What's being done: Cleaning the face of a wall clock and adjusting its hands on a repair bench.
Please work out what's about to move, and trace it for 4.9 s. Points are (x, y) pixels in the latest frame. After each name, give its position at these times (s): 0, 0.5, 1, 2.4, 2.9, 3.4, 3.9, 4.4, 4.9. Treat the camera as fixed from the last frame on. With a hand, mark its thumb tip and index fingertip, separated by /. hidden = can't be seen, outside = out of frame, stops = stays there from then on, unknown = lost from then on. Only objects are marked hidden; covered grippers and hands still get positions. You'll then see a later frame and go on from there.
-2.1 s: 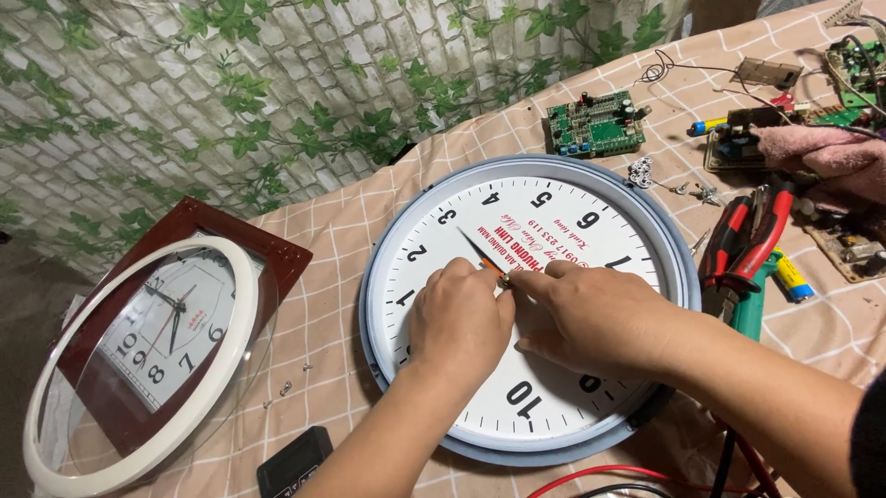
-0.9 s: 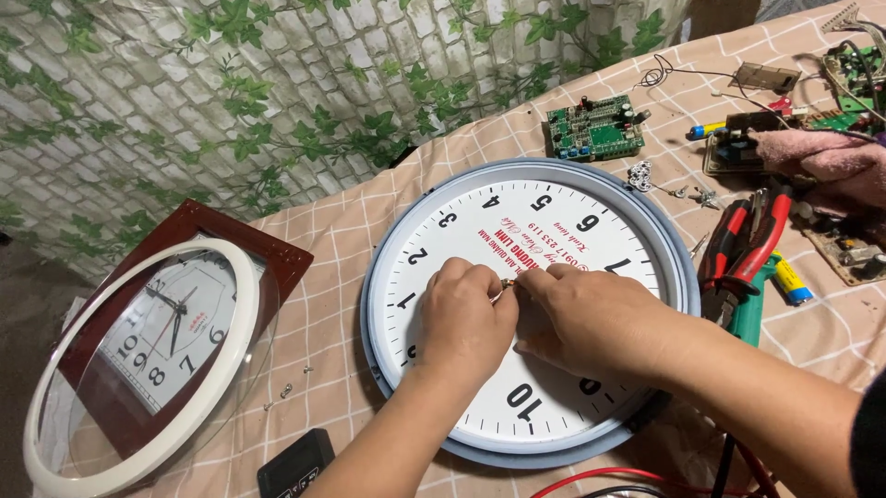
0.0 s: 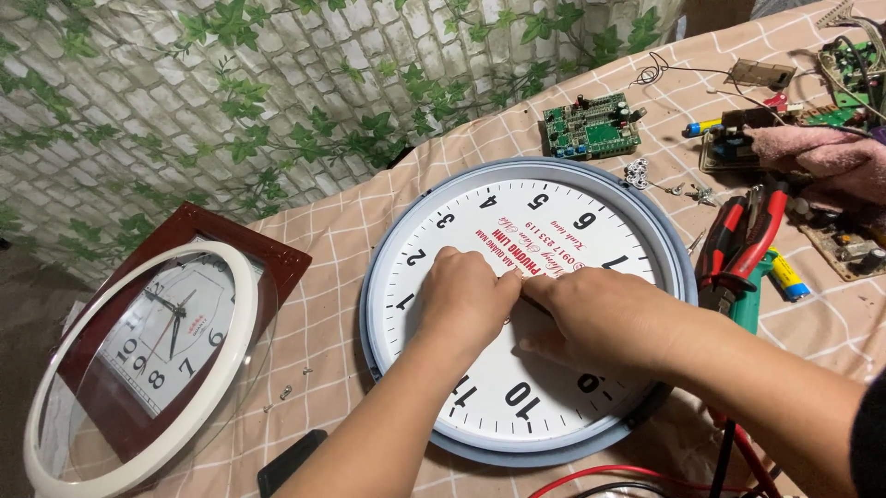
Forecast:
long black minute hand: hidden (494, 360) hidden hidden hidden hidden hidden (486, 236) (513, 239)

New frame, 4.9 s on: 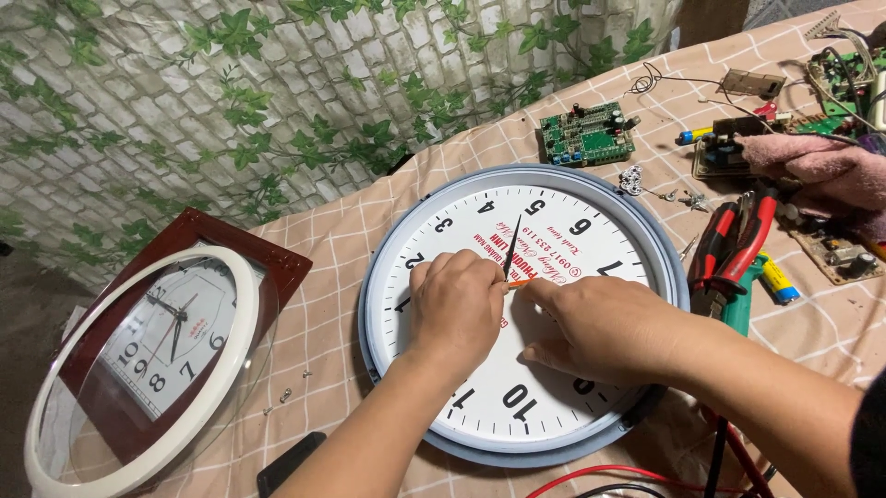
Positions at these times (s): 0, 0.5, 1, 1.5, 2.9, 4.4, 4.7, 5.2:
long black minute hand: (512, 246) (525, 250) (548, 266) (550, 264) (534, 305) hidden hidden hidden
thin orange-red second hand: (516, 284) (517, 283) (517, 284) (518, 286) (508, 305) (484, 295) (486, 294) (490, 289)
right hand: (537, 347)/(538, 300) (537, 345)/(538, 302) (537, 347)/(539, 304) (540, 352)/(539, 305) (563, 403)/(538, 337) (529, 361)/(540, 275) stops

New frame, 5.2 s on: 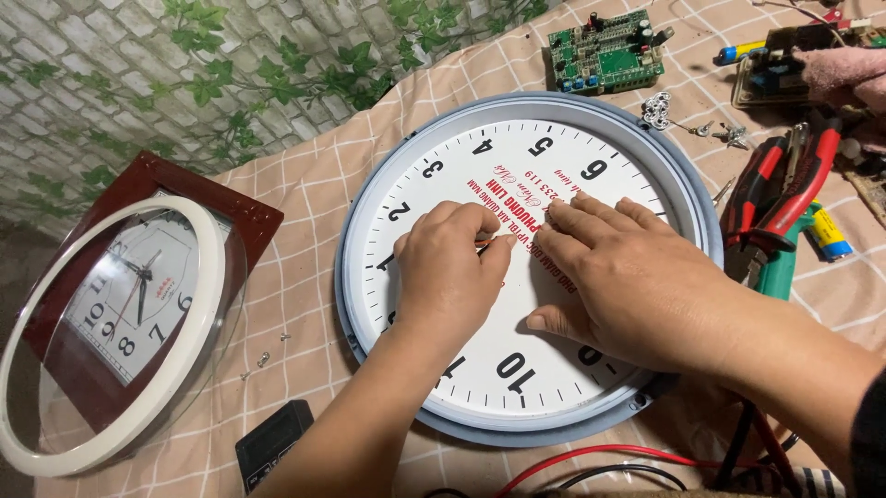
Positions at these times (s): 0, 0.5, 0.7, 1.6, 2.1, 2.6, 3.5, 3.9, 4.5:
long black minute hand: hidden hidden hidden hidden hidden hidden (441, 191) (483, 187) (484, 205)
thin orange-red second hand: (483, 242) hidden hidden hidden hidden (498, 220) (512, 229) (516, 233) (514, 238)
left hand: (507, 238)/(498, 238) (503, 239)/(504, 239) (509, 241)/(494, 234) (511, 243)/(501, 245) (509, 249)/(487, 242) (507, 240)/(497, 243) (509, 233)/(492, 244) (495, 241)/(494, 238) (392, 259)/(388, 246)
right hand: (527, 327)/(541, 225) (530, 327)/(540, 228) (531, 327)/(540, 229) (531, 328)/(540, 228) (532, 328)/(541, 229) (532, 329)/(541, 227) (535, 326)/(539, 230) (531, 326)/(537, 228) (561, 249)/(551, 231)

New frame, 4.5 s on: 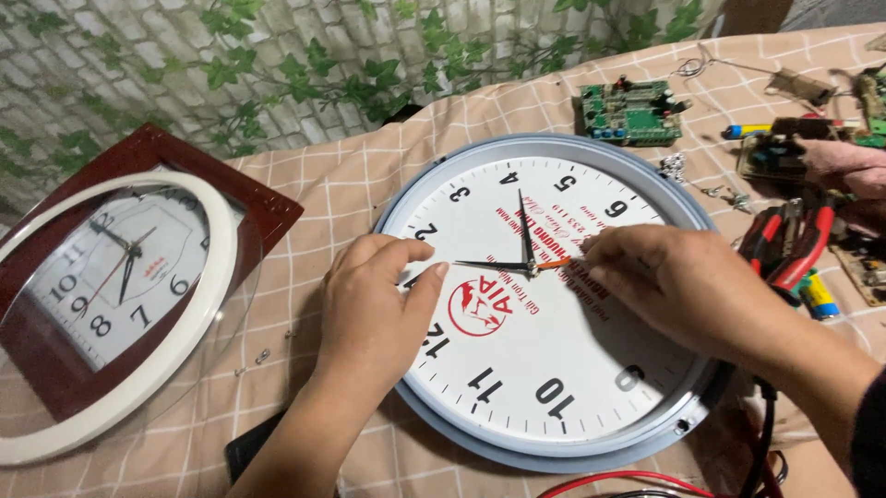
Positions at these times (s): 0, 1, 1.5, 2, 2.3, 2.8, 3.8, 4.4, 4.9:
long black minute hand: (526, 230) (528, 219) (534, 216) (547, 206) (549, 204) hidden hidden hidden hidden
thin orange-red second hand: (552, 264) hidden hidden hidden (507, 286) (503, 270) hidden hidden hidden
left hand: (440, 269)/(431, 256) (383, 275)/(412, 269) (383, 273)/(411, 268) (382, 275)/(413, 268) (383, 277)/(414, 269) (386, 281)/(417, 273) stops
right hand: (600, 280)/(588, 263) (537, 264)/(532, 261) (539, 263)/(533, 257) (529, 267)/(541, 258) (531, 259)/(525, 256) (530, 266)/(534, 260) (532, 267)/(528, 263) (530, 264)/(538, 263) (530, 267)/(535, 261)

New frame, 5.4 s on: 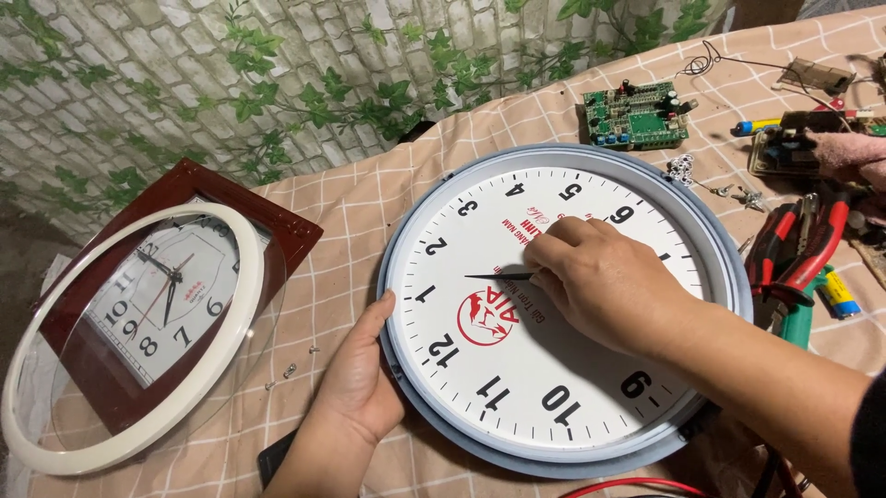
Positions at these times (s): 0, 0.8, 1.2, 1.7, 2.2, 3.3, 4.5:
long black minute hand: hidden hidden hidden (592, 347) (539, 337) (479, 282) hidden
short black hour hand: (498, 277) (498, 277) (503, 263) stops
right hand: (537, 275)/(542, 271) (534, 271)/(545, 270) (537, 264)/(554, 271) (529, 268)/(551, 257) (518, 270)/(537, 258) (528, 279)/(553, 270) (538, 274)/(564, 273)

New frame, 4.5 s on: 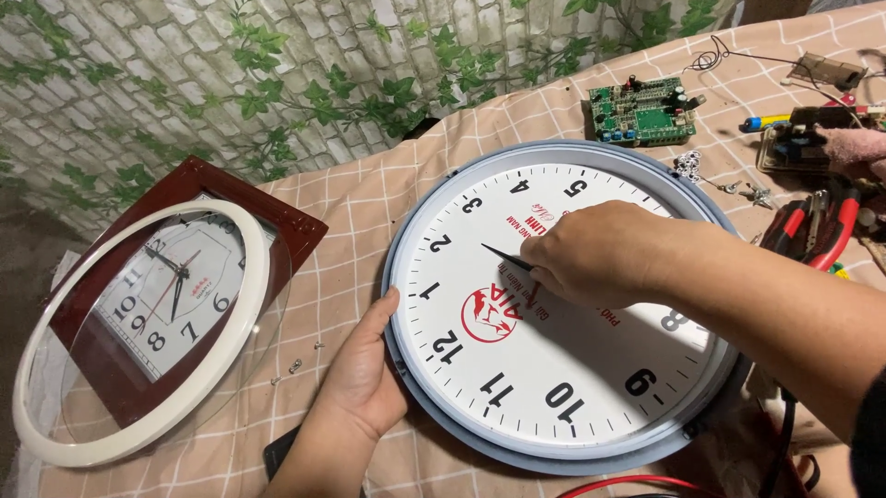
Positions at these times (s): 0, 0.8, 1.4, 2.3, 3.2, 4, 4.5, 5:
long black minute hand: hidden (617, 325) (569, 334) (485, 279) (520, 219) (571, 285) (605, 330) (562, 338)

